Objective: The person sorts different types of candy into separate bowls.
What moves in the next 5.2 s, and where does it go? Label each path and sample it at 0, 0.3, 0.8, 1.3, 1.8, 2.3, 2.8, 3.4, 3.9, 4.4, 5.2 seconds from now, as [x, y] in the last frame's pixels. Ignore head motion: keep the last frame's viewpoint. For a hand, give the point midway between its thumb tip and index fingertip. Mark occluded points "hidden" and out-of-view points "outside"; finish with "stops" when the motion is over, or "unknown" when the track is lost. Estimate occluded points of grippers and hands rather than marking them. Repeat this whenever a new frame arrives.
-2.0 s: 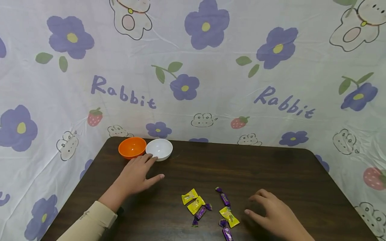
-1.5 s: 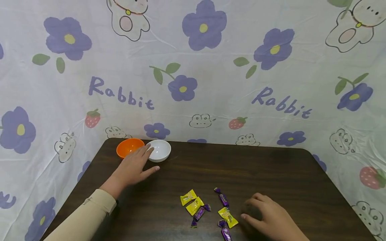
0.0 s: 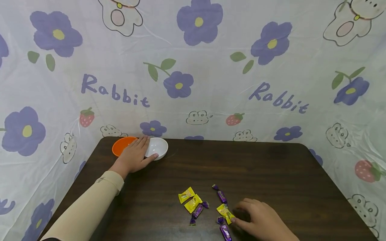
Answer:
yellow wrapped candy: [226, 214] [226, 212] [225, 213] [223, 213] [221, 211] [219, 204] [214, 194] [208, 187] [202, 180] [196, 178] [187, 169]
right hand: [230, 208] [229, 212] [226, 212] [223, 209] [222, 207] [220, 199] [215, 191] [209, 182] [204, 177] [199, 174] [191, 166]

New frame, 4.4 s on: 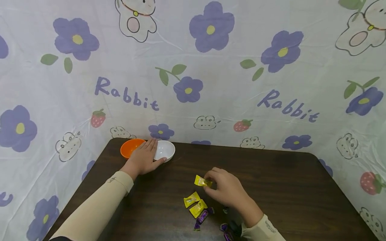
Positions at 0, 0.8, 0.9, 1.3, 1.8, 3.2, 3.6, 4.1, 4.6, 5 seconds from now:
yellow wrapped candy: [203, 182] [193, 173] [191, 170] [184, 160] [174, 153] [161, 156] stops
right hand: [206, 179] [197, 170] [196, 168] [190, 158] [182, 152] [188, 159] [193, 175] [201, 183] [202, 190] [201, 193]

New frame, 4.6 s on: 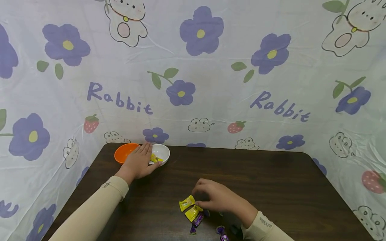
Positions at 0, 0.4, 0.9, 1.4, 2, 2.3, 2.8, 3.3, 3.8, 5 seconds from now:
yellow wrapped candy: [194, 213] [194, 213] [193, 213] [192, 213] [193, 213] [193, 212] [193, 212] [193, 212] [192, 212] [185, 189]
right hand: [197, 192] [196, 195] [196, 198] [195, 200] [195, 202] [196, 202] [196, 203] [195, 203] [194, 203] [188, 185]

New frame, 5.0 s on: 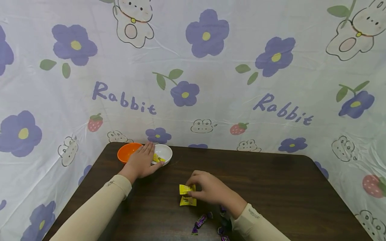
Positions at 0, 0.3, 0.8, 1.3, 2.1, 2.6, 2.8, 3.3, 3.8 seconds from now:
yellow wrapped candy: [187, 189] [183, 182] [179, 168] [176, 160] [168, 154] [162, 160] stops
right hand: [190, 185] [186, 177] [182, 166] [180, 157] [173, 152] [173, 150] [176, 151] [185, 158] [188, 176]

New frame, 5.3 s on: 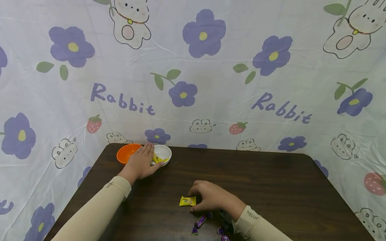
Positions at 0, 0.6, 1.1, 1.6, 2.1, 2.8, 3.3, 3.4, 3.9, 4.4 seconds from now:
yellow wrapped candy: [188, 201] [188, 201] [188, 201] [187, 202] [186, 202] [186, 199] [184, 186] [183, 182] [176, 166] [172, 158]
right hand: [192, 196] [192, 197] [192, 196] [192, 196] [191, 195] [190, 193] [189, 181] [189, 178] [183, 164] [179, 157]

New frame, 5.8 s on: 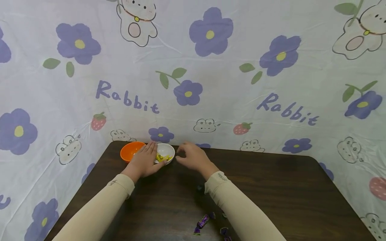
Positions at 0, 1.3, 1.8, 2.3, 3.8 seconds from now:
right hand: [182, 153] [214, 185] [222, 200] [229, 217] [230, 233]

